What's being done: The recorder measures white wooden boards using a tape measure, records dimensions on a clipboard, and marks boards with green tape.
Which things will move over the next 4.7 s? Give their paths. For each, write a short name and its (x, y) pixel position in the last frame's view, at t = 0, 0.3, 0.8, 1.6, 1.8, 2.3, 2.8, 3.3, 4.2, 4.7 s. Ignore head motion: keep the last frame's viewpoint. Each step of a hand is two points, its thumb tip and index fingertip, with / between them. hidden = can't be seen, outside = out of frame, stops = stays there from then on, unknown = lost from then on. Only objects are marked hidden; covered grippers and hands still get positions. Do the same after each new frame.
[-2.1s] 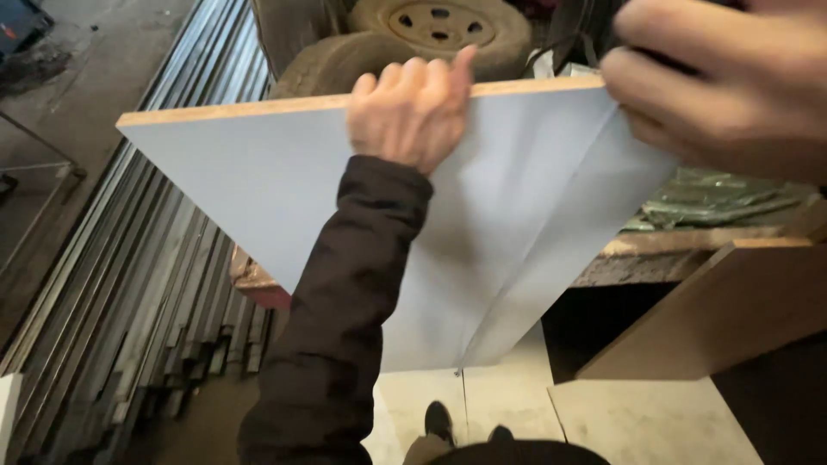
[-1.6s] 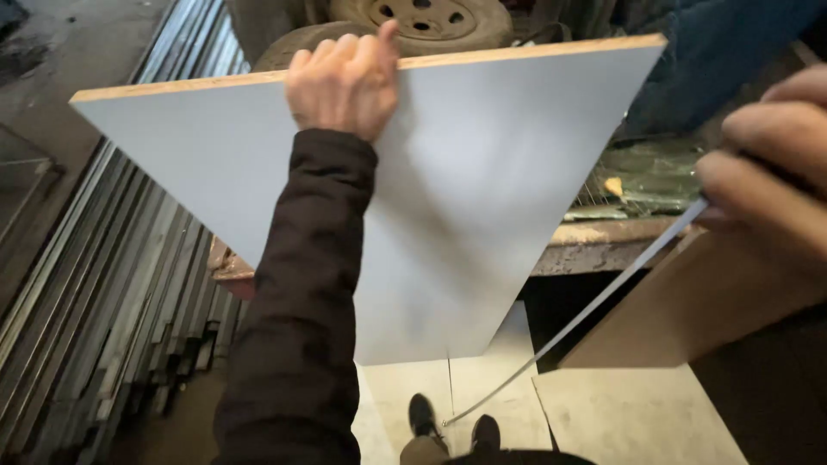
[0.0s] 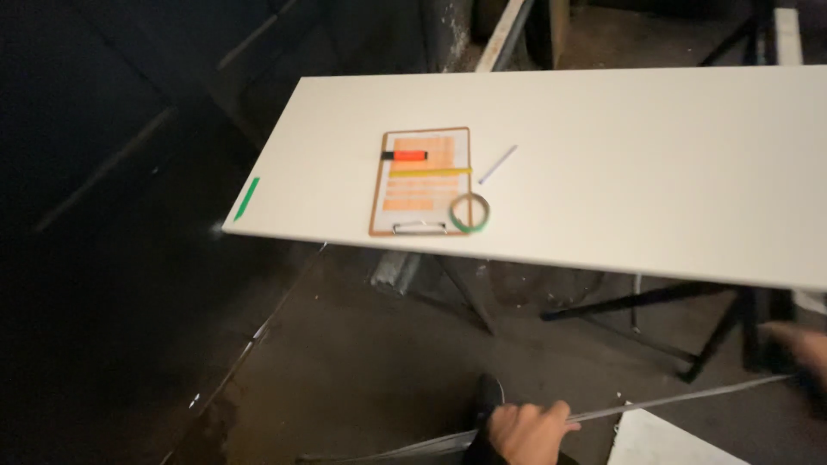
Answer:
dark grey tape measure: (804, 368) (565, 320) (485, 259) (541, 200) (546, 196) stops
orange highlighter: (404, 155) (404, 155) (404, 155) (399, 155) (372, 165) (345, 159) stops
yellow ruler: (432, 172) (432, 172) (432, 172) (432, 172) (432, 172) (426, 167) (427, 148) stops
right hand: (626, 414)/(634, 400) (560, 348)/(560, 287) (466, 273)/(489, 235) (519, 214)/(557, 180) (537, 207)/(563, 180) (436, 186)/(438, 173) (433, 168)/(437, 154) (428, 172)/(443, 150) stops

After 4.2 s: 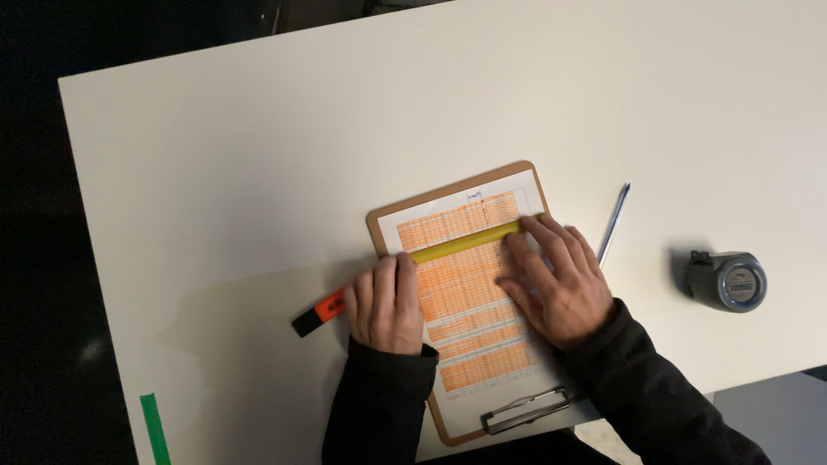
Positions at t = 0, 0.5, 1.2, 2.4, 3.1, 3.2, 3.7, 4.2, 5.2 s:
roll of green tape: (607, 371) (607, 371) (607, 371) (607, 371) (628, 370) (633, 352) (642, 356) hidden hidden
right hand: (500, 284)/(515, 234) (499, 284)/(514, 234) (500, 284)/(514, 233) (608, 328)/(635, 289) (599, 395)/(646, 329) (602, 378)/(652, 316) (595, 383)/(631, 331) (518, 326)/(530, 229) (521, 328)/(537, 231)

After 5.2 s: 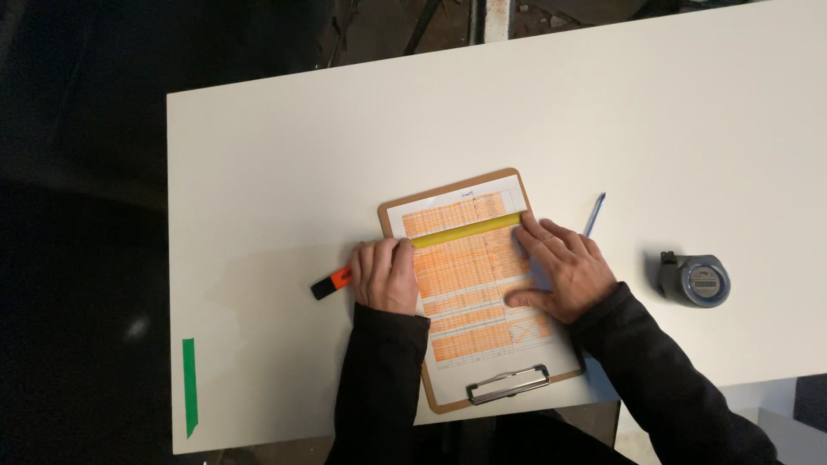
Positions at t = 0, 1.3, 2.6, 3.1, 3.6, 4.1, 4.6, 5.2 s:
roll of green tape: hidden hidden (614, 328) (632, 336) outside outside outside outside
left hand: (404, 249)/(405, 240) (406, 246)/(404, 240) (378, 275)/(373, 267) (458, 343)/(452, 321) outside/(695, 460) outside outside outside
right hand: (508, 309)/(523, 226) (509, 309)/(522, 227) (607, 287)/(613, 235) (631, 377)/(633, 362) outside outside outside outside

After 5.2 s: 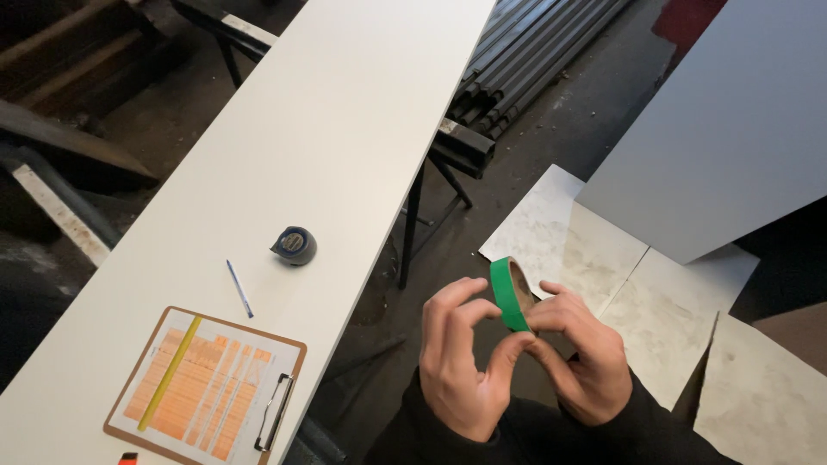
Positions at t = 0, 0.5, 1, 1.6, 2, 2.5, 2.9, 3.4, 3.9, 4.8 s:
roll of green tape: (514, 294) (507, 292) (507, 299) (521, 299) (511, 306) (395, 347) (286, 445) (280, 415) (296, 407) (323, 402)
left hand: (529, 330)/(499, 309) (515, 330)/(487, 309) (493, 312)/(485, 308) (496, 318)/(486, 310) (478, 307)/(473, 304) (359, 377)/(350, 374) outside (208, 454)/(202, 449) (280, 443)/(263, 435) (307, 427)/(289, 437)
right hand: (521, 343)/(525, 327) (510, 342)/(515, 325) (505, 345)/(512, 326) (509, 342)/(518, 325) (510, 348)/(517, 336) (452, 355)/(429, 348) (365, 408)/(349, 402) (327, 429)/(315, 421) (352, 405)/(329, 400) (367, 408)/(339, 398)

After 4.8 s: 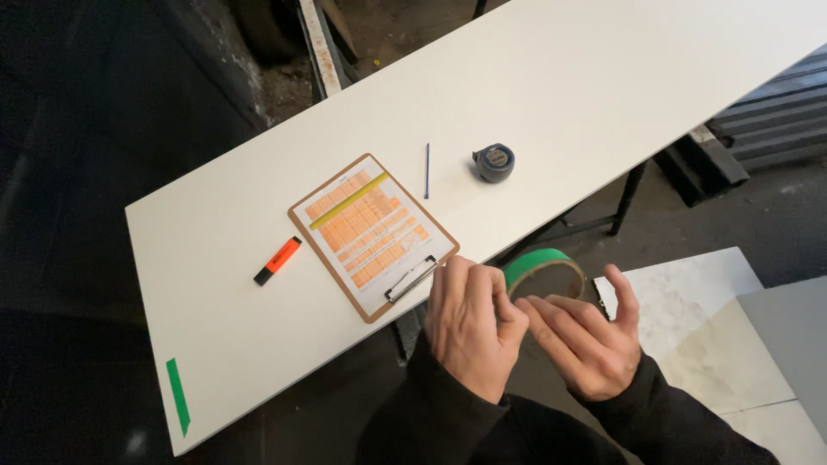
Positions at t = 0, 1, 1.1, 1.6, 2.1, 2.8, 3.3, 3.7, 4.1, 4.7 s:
roll of green tape: (543, 284) (571, 282) (575, 279) (593, 270) (611, 260) (626, 255) (653, 257) (675, 265) (681, 268) (678, 262)
left hand: (506, 296)/(495, 292) (538, 288)/(528, 277) (540, 286)/(529, 275) (561, 275)/(554, 257) (579, 264)/(574, 250) (594, 256)/(590, 251) (617, 259)/(601, 237) (627, 262)/(628, 244) (630, 265)/(637, 247) (630, 261)/(640, 243)
right hand: (543, 319)/(526, 295) (564, 321)/(554, 305) (565, 319)/(556, 303) (575, 306)/(567, 286) (594, 299)/(585, 274) (608, 295)/(598, 265) (633, 299)/(621, 271) (652, 308)/(636, 277) (663, 315)/(648, 283) (662, 305)/(643, 275)

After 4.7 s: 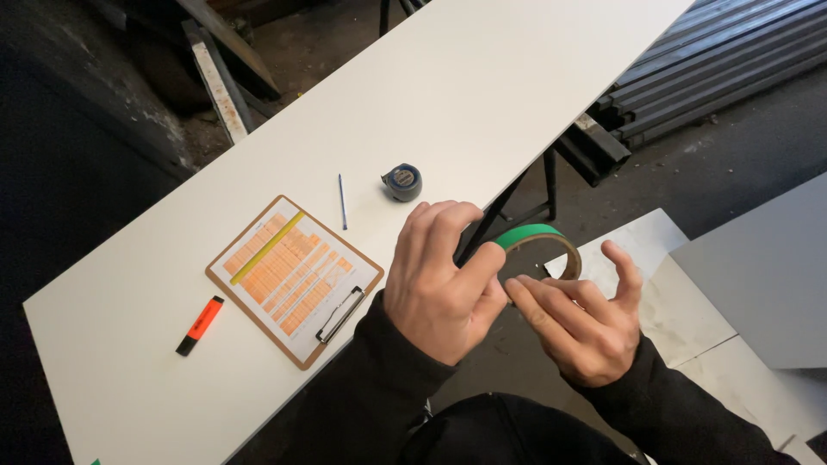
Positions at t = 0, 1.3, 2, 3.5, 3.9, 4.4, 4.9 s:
roll of green tape: (535, 262) (536, 265) (538, 268) (519, 265) (509, 266) (506, 272) (522, 264)
left hand: (490, 272)/(489, 256) (489, 271)/(482, 261) (499, 275)/(489, 267) (467, 255)/(456, 210) (481, 260)/(471, 217) (473, 246)/(463, 220) (478, 251)/(460, 206)
right hand: (540, 301)/(515, 278) (538, 305)/(513, 278) (537, 312)/(519, 286) (535, 308)/(528, 295) (529, 302)/(520, 292) (516, 308)/(509, 303) (512, 306)/(515, 290)

